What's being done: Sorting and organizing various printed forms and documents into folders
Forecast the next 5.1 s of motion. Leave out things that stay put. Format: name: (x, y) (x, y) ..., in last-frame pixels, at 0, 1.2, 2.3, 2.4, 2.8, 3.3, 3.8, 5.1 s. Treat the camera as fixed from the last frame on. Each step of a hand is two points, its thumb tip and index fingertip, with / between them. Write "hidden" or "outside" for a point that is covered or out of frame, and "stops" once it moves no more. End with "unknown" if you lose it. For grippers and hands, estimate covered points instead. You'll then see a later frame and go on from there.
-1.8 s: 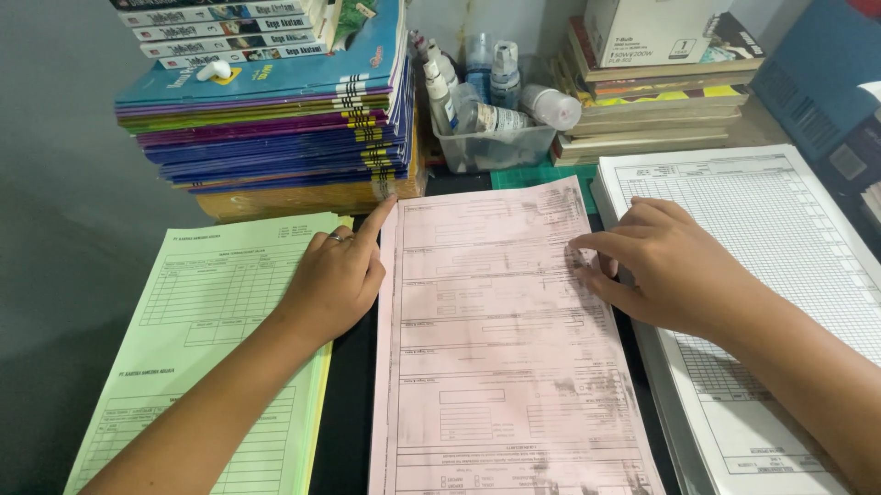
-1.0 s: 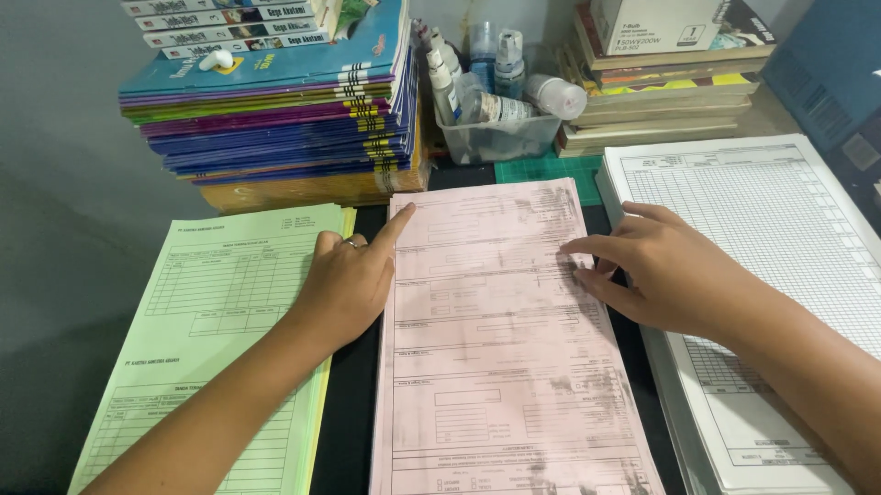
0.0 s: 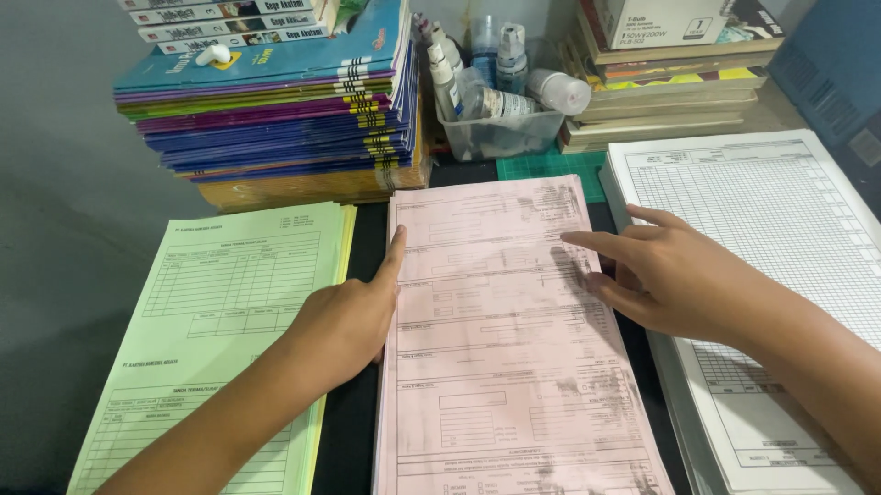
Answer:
left hand: (382, 309)/(401, 232) (426, 283)/(392, 220) (429, 328)/(399, 219) (431, 325)/(399, 218) (432, 320)/(399, 219) (443, 311)/(389, 225) (442, 313)/(393, 219) (422, 286)/(413, 247)
right hand: (588, 288)/(557, 236) (588, 270)/(569, 205) (585, 293)/(561, 234) (591, 289)/(565, 231) (586, 296)/(565, 247) (590, 283)/(577, 239) (591, 272)/(576, 211) (584, 301)/(562, 263)

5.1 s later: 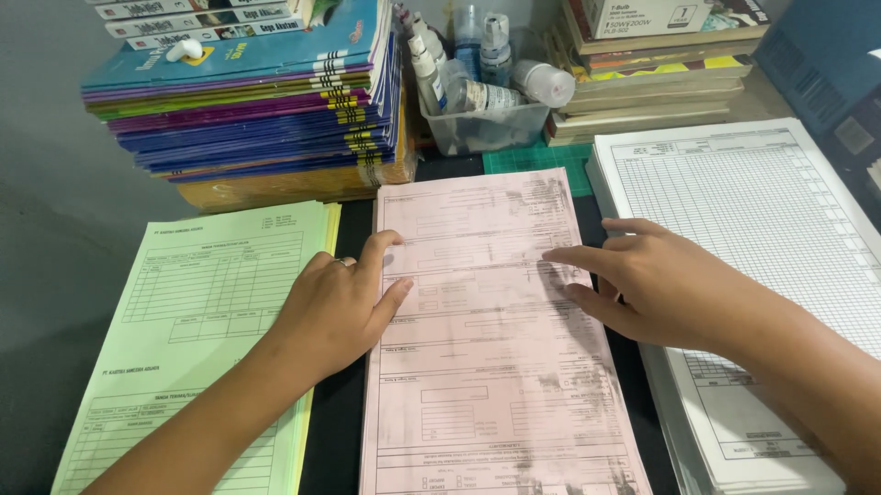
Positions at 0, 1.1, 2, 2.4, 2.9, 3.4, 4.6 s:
smudged pink form: (490, 336) (491, 335) (490, 334) (557, 216) stops
left hand: (406, 284)/(396, 243) (400, 279)/(359, 299) (406, 273)/(380, 207) (399, 279)/(389, 227) (419, 468)/(427, 320) outside/(436, 368) (422, 319)/(384, 209)
right hand: (569, 296)/(547, 258) (579, 284)/(550, 253) (576, 276)/(553, 225) (584, 286)/(557, 220) (596, 457)/(566, 324) (618, 485)/(574, 405) (562, 317)/(545, 208)

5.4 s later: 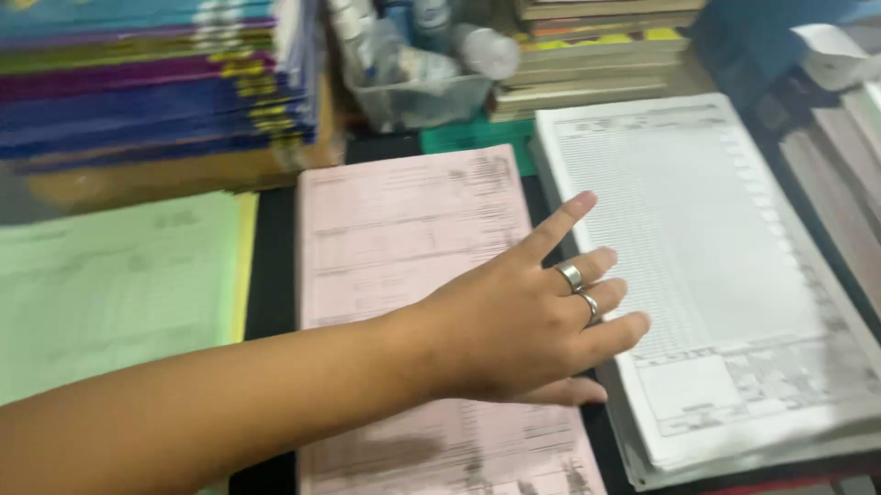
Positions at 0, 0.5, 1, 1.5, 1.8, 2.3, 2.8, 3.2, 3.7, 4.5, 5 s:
pink lined form with black title box: hidden hidden outside outside outside outside (622, 239) (471, 293) (442, 333) (438, 325) (438, 327)
left hand: (607, 396)/(633, 319) (845, 287)/outside outside outside outside outside/(868, 260) (590, 267)/(601, 225) (355, 313)/(406, 252) (337, 366)/(357, 337) (311, 252)/(320, 221) (323, 257)/(310, 218)

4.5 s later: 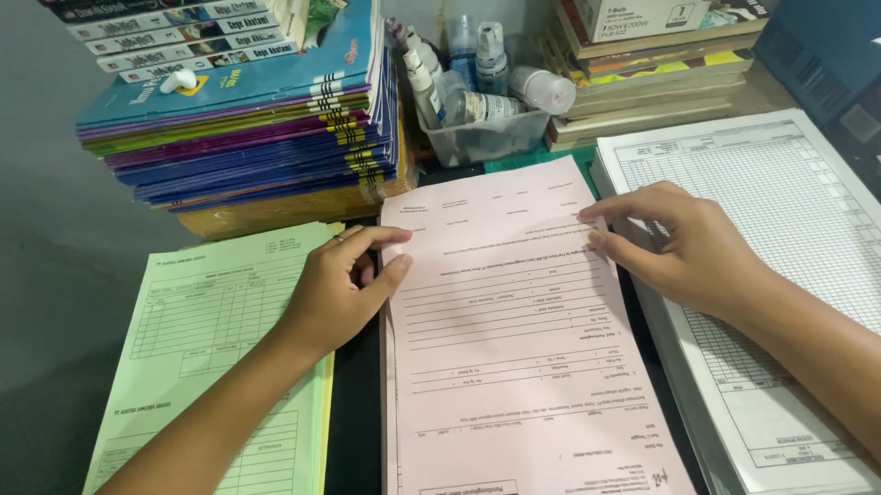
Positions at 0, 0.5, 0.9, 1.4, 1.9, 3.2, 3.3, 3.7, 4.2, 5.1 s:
pink lined form with black title box: (515, 330) (515, 332) (530, 327) (528, 332) (537, 331) (511, 343) stops
left hand: (404, 264)/(410, 238) (412, 268)/(401, 236) (414, 272)/(394, 233) (421, 279)/(408, 243) (418, 279)/(413, 248) (430, 291)/(415, 249) (428, 292)/(413, 245) (423, 286)/(413, 243) (410, 264)/(371, 279) (403, 263)/(378, 299)
right hand: (595, 240)/(582, 219) (600, 237)/(587, 227) (601, 236)/(587, 223) (604, 237)/(591, 228) (602, 248)/(592, 233) (593, 275)/(581, 246) (591, 277)/(579, 243) (587, 279)/(574, 232) (588, 280)/(576, 237) (579, 304)/(564, 248)

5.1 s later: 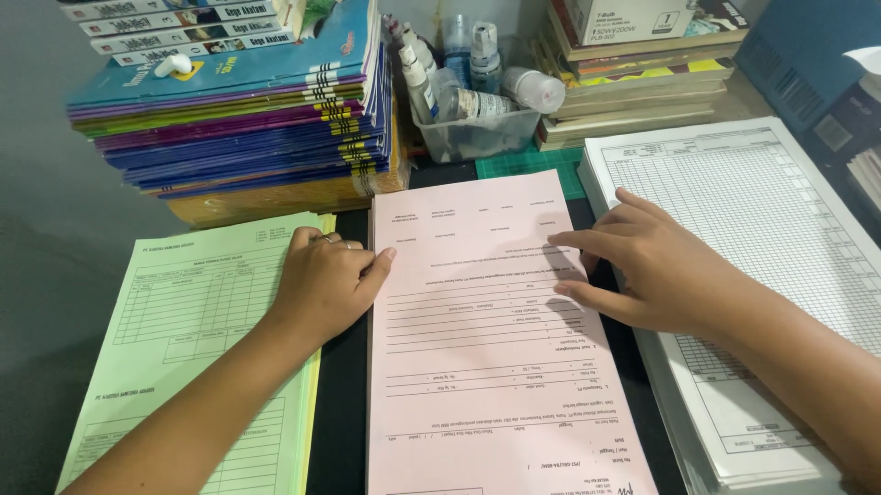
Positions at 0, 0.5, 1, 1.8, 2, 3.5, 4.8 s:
left hand: (390, 254)/(364, 290) (393, 249)/(353, 263) (391, 251)/(377, 209) (389, 250)/(373, 211) (388, 251)/(374, 212) (448, 260)/(480, 204) outside
right hand: (560, 296)/(548, 243) (567, 271)/(555, 203) (568, 270)/(550, 206) (568, 273)/(552, 213) (569, 275)/(553, 217) outside outside

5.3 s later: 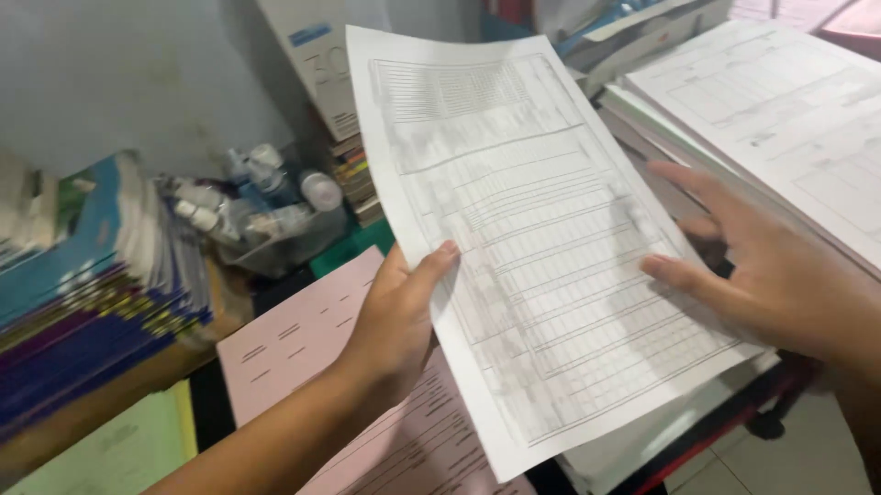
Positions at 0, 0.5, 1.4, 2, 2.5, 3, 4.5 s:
white form with dense table: (530, 241) (560, 278) (561, 278) (564, 274) (564, 276) (562, 276) (630, 270)
white form with two tables: (785, 124) (785, 124) (785, 124) (785, 124) (785, 124) (785, 124) outside
left hand: (452, 243)/(464, 214) (390, 285)/(366, 203) (478, 291)/(455, 165) (474, 297)/(444, 164) (437, 310)/(449, 174) (437, 302)/(452, 176) (738, 312)/(726, 240)
right hand: (642, 270)/(645, 167) (694, 273)/(665, 233) unknown

